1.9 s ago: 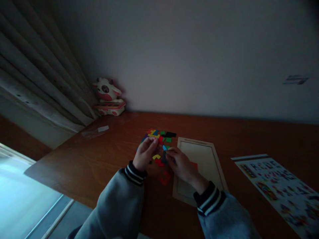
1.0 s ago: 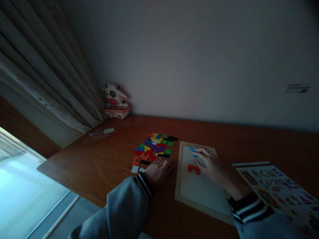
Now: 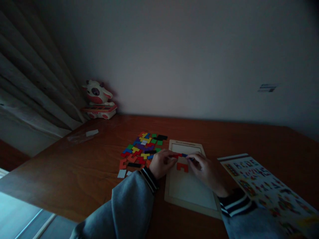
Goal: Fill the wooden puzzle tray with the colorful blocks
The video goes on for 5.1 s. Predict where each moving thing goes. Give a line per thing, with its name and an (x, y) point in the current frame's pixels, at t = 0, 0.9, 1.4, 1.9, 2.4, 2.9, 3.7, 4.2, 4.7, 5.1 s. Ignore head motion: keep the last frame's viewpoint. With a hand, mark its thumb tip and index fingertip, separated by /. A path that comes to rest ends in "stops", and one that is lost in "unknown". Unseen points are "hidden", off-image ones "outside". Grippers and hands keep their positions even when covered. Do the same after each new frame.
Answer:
orange U-shaped block: (183, 167) (183, 167) (180, 160) (182, 160) (181, 161) (181, 163) (181, 160) stops
red zigzag block: (179, 155) (186, 157) (185, 163) (185, 166) (183, 167) (184, 170) (184, 164) (186, 163) stops
blue L-shaped block: (186, 157) hidden hidden (192, 161) (183, 156) (184, 158) (175, 160) (172, 159) (173, 159) (175, 158)
left hand: (176, 160)/(178, 156) (181, 171)/(184, 164) (179, 168)/(182, 160) (179, 169)/(183, 165) (179, 170)/(184, 164) (177, 162)/(177, 153) (175, 161)/(174, 159) (175, 160)/(178, 157) (176, 161)/(178, 162) (174, 167)/(180, 164)
right hand: (189, 160)/(186, 160) (192, 156)/(193, 160) (189, 160)/(193, 165) (189, 161)/(191, 164) (184, 173)/(180, 157) (188, 163)/(186, 159) (183, 169)/(181, 159) (182, 167)/(183, 160) (185, 163)/(184, 159) (184, 167)/(183, 158)

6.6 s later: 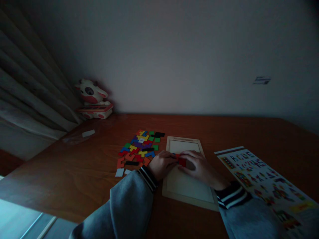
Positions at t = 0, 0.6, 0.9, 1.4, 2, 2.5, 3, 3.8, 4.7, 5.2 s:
left hand: (178, 164)/(179, 163) (159, 148)/(158, 143) (156, 147)/(156, 146) (156, 147)/(156, 142) (156, 148)/(159, 146) (157, 146)/(157, 146) (160, 148)/(156, 141) (146, 142)/(146, 139) (130, 150)/(133, 145) (131, 150)/(132, 142)

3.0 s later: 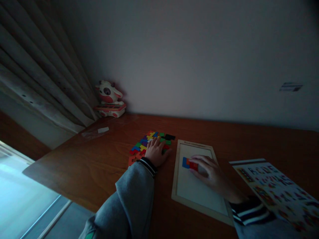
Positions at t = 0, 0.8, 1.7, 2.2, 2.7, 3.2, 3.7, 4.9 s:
blue T-shaped block: hidden hidden hidden hidden hidden hidden (154, 144) (187, 172)
left hand: (171, 151)/(166, 143) (157, 143)/(156, 140) (141, 149)/(143, 145) (141, 149)/(143, 142) (142, 152)/(145, 146) (146, 145)/(147, 141) (158, 145)/(160, 139) (188, 176)/(187, 170)

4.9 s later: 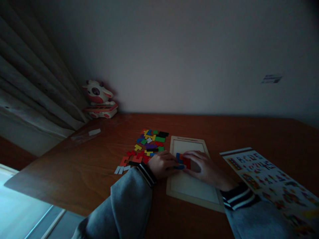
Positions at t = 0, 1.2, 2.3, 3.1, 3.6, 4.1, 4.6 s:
left hand: (181, 171)/(180, 165) (180, 171)/(180, 164) (174, 162)/(179, 160) (176, 169)/(180, 165) (170, 155)/(169, 147) (167, 152)/(165, 145) (168, 152)/(167, 146)
right hand: (185, 169)/(182, 157) (189, 171)/(183, 157) (185, 172)/(180, 162) (184, 171)/(180, 161) (184, 172)/(181, 155) (184, 173)/(181, 156) (185, 178)/(182, 157)

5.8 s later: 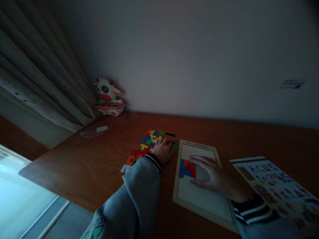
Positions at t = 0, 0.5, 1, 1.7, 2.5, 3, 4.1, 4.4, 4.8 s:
orange U-shaped block: (188, 163) (188, 163) (188, 163) (190, 164) (192, 165) (191, 167) (193, 181) stops
red zigzag block: (192, 170) (192, 170) (192, 170) (192, 170) (192, 172) (193, 174) (194, 191) stops
blue T-shaped block: (183, 173) (183, 173) (183, 173) (183, 173) (187, 174) (188, 177) (186, 191) (188, 194) (188, 195)
black bar block: hidden (169, 144) (170, 144) (192, 162) (189, 180) (192, 182) (194, 201) stops
left hand: (174, 149)/(173, 144) (171, 148)/(169, 141) (169, 143)/(169, 141) (192, 163)/(190, 160) (187, 171)/(190, 168) (189, 174)/(191, 170) (190, 198)/(192, 188) (190, 193)/(190, 188) (189, 192)/(188, 190)
right hand: (193, 180)/(189, 160) (192, 180)/(188, 160) (193, 180)/(189, 159) (198, 164)/(194, 163) (192, 180)/(197, 177) (195, 169)/(194, 165) (197, 165)/(193, 164) (197, 166)/(193, 165) (199, 168)/(197, 169)

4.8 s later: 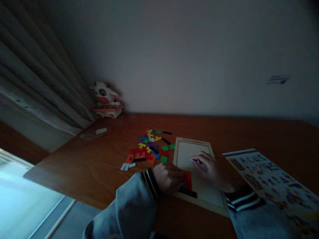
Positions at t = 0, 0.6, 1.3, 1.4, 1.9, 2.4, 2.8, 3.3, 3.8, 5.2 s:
purple block: (154, 146) (154, 146) (154, 146) (154, 146) (157, 149) (158, 149) (160, 151) (161, 153) (160, 152) (175, 156)
left hand: (184, 184)/(184, 183) (159, 151)/(157, 146) (158, 149)/(156, 145) (161, 150)/(158, 146) (161, 151)/(161, 145) (162, 151)/(162, 145) (163, 152)/(165, 147) (165, 154)/(166, 150) (163, 153)/(163, 148) (175, 159)/(177, 153)
right hand: (193, 162)/(191, 163) (203, 162)/(203, 165) (203, 163)/(201, 163) (203, 163)/(201, 164) (203, 162)/(201, 164) (203, 163)/(202, 164) (204, 163)/(201, 164) (204, 163)/(201, 164) (203, 163)/(201, 164) (199, 164)/(196, 162)

